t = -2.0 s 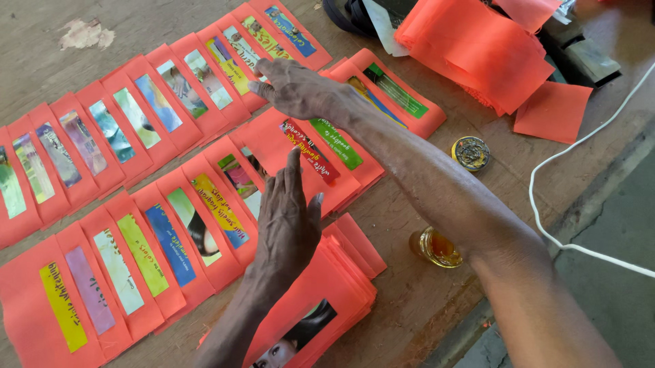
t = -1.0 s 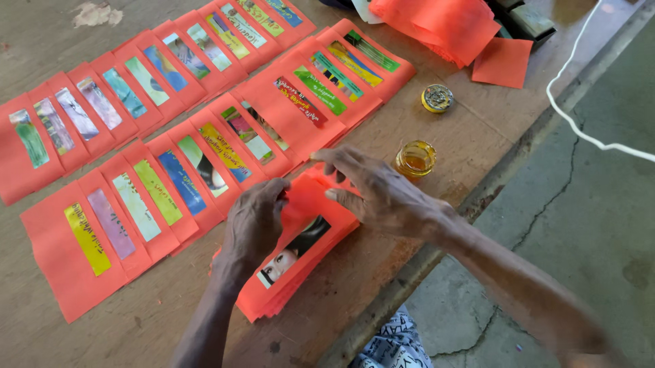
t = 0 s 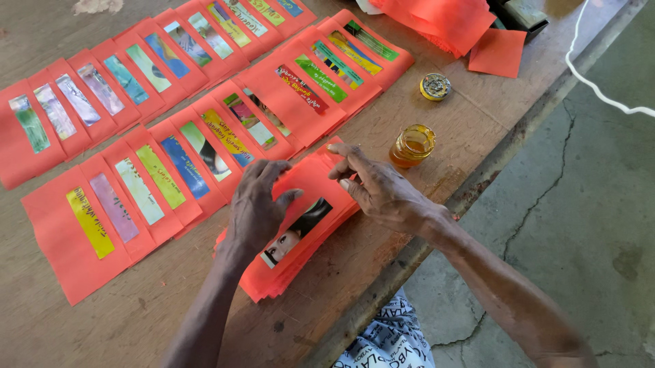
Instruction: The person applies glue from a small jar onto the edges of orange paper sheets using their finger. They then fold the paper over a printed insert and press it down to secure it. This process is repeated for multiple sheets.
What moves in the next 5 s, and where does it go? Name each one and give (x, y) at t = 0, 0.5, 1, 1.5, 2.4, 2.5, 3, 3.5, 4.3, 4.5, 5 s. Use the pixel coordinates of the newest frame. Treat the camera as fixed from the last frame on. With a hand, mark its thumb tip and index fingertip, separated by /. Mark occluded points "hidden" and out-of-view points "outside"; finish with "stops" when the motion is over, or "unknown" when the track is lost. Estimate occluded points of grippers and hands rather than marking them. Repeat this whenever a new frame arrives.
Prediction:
orange sheet with dark-haired woman's face strip: (293, 223) (288, 223) (287, 233) (226, 304) (363, 244) (367, 252) (373, 246) (369, 238) stops
left hand: (298, 191)/(286, 166) (284, 193)/(283, 170) (284, 224)/(292, 216) (216, 267)/(195, 222) (364, 247)/(379, 236) (376, 268)/(397, 236) (367, 243)/(380, 215) (356, 232)/(374, 204) (366, 196)/(358, 206) stops
right hand: (345, 183)/(334, 144) (344, 180)/(331, 143) (343, 181)/(321, 157) (330, 204)/(311, 169) (415, 182)/(410, 153) (421, 179)/(412, 149) (432, 167)/(425, 153) (408, 274)/(409, 209) (397, 312)/(369, 253) (389, 322)/(361, 261) (398, 296)/(392, 237)

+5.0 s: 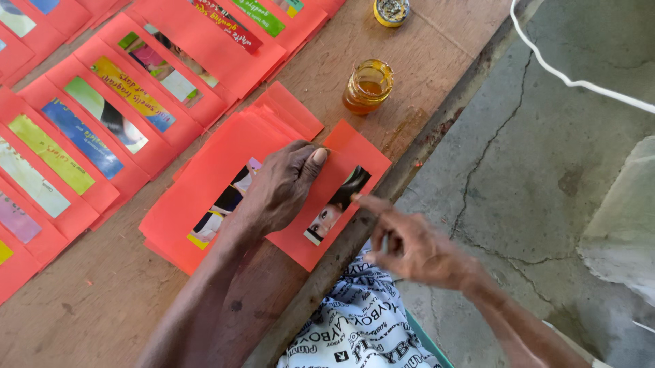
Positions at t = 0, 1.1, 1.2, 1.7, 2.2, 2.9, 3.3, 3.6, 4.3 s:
orange sheet with dark-haired woman's face strip: (327, 196) (328, 196) (326, 197) (329, 195) (327, 197) (331, 189) (247, 75) outside (162, 22)
left hand: (321, 151)/(314, 162) (322, 153)/(317, 165) (321, 153)/(319, 166) (322, 153)/(320, 164) (321, 154)/(323, 162) (336, 199)/(346, 157) (202, 128)/(206, 70) (162, 52)/outside (193, 48)/outside
right hand: (365, 257)/(356, 194) (350, 289)/(310, 234) (362, 267)/(334, 204) (370, 256)/(331, 225) (401, 214)/(369, 174) (386, 245)/(368, 176) (327, 35)/outside outside outside

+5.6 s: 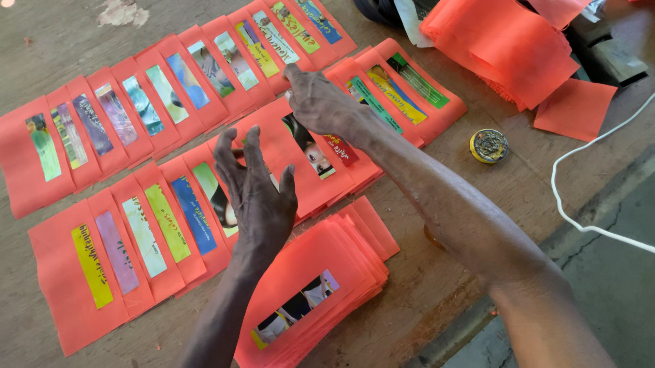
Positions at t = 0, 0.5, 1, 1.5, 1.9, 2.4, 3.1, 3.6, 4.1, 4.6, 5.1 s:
orange sheet with black, white and yellow picture strip: (290, 294) (290, 294) (290, 294) (290, 294) (290, 294) (290, 294) (290, 294) (306, 272) (306, 271) (293, 366) (347, 298)
left hand: (291, 172)/(256, 128) (301, 180)/(296, 158) (351, 268)/(334, 218) (362, 310)/(341, 247) (370, 319)/(351, 257) (358, 296)/(343, 247) (365, 289)/(353, 240) (312, 260)/(305, 233) (309, 257)/(302, 248) outside (348, 337)/(361, 305)
right hand: (289, 94)/(290, 77) (301, 79)/(293, 50) (371, 289)/(356, 198) (439, 331)/(466, 209) (382, 334)/(394, 230) (413, 269)/(408, 213) (376, 293)/(377, 235) (417, 261)/(422, 210) (402, 266)/(418, 199) (375, 290)/(362, 227) (396, 285)/(410, 205)

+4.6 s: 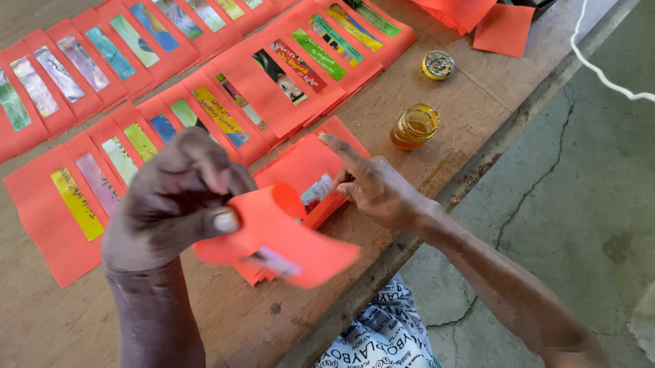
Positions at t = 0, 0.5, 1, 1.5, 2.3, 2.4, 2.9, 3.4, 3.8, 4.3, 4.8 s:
orange sheet with black, white and yellow picture strip: (274, 240) (320, 195) (385, 218) (380, 224) (375, 223) stops
left hand: (235, 215)/(220, 189) (318, 198)/(325, 167) (373, 223)/(387, 199) (385, 229)/(408, 204) (373, 226)/(386, 196) (373, 228)/(386, 197) (369, 225)/(392, 200) (368, 228)/(393, 197) (369, 228)/(390, 198) (364, 218)/(382, 190) (360, 223)/(379, 190)
right hand: (342, 188)/(325, 130) (356, 169)/(359, 91) (429, 162)/(419, 109) (423, 171)/(416, 140) (436, 175)/(428, 125) (436, 180)/(426, 131) (444, 226)/(446, 174) (416, 263)/(410, 202) (391, 285)/(384, 219) (388, 314)/(363, 249) (408, 271)/(406, 201)

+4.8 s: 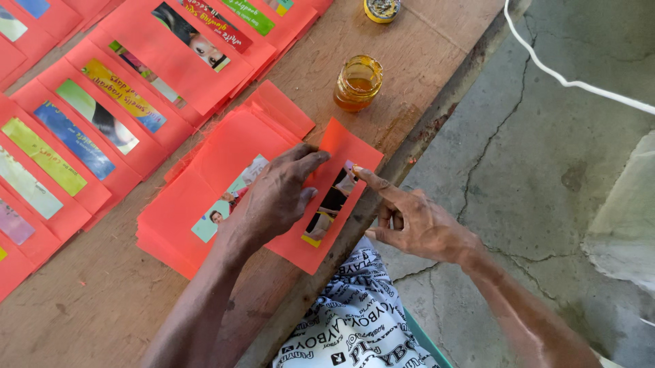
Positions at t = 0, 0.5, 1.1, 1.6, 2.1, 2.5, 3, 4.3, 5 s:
orange sheet with black, white and yellow picture strip: (322, 196) (323, 198) (323, 197) (322, 198) (256, 100) (131, 32) (136, 57) (144, 64) (144, 64)
orange sheet with mint-green picture strip of a person in red: (219, 185) (219, 185) (219, 185) (219, 185) (219, 185) (219, 185) (219, 185) (219, 185) (203, 172)
left hand: (310, 196)/(326, 156) (310, 196)/(327, 157) (311, 194)/(326, 156) (311, 189)/(332, 155) (237, 158)/(227, 101) (156, 81)/outside (155, 70)/(81, 19) (150, 87)/(115, 48) (195, 136)/(191, 124)
right hand: (366, 240)/(359, 164) (370, 236)/(350, 164) (367, 270)/(318, 225) (343, 282)/(317, 225) (330, 76)/outside outside outside outside (259, 80)/(241, 42)

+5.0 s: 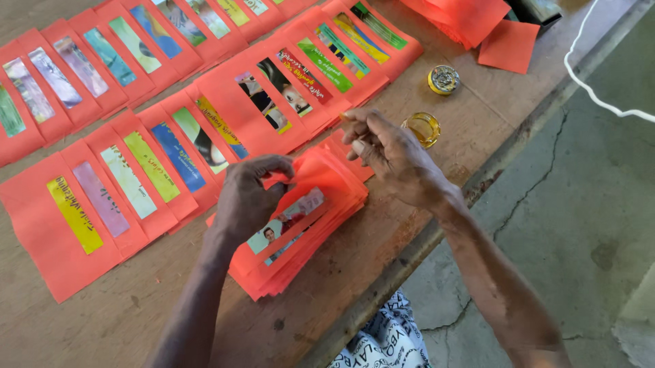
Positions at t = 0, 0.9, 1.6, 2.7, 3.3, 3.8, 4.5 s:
orange sheet with mint-green picture strip of a person in red: (283, 212) (283, 268) (392, 272) (376, 240) (376, 239) stops
left hand: (286, 182)/(286, 173) (272, 224)/(254, 189) (404, 260)/(427, 230) (380, 242)/(396, 203) (379, 240)/(394, 202) (376, 230)/(393, 205) (380, 228)/(395, 207)
right hand: (354, 148)/(345, 118) (361, 197)/(349, 155) (426, 175)/(421, 145) (428, 284)/(432, 222) (401, 312)/(391, 248) (394, 328)/(384, 279) (415, 287)/(405, 215)

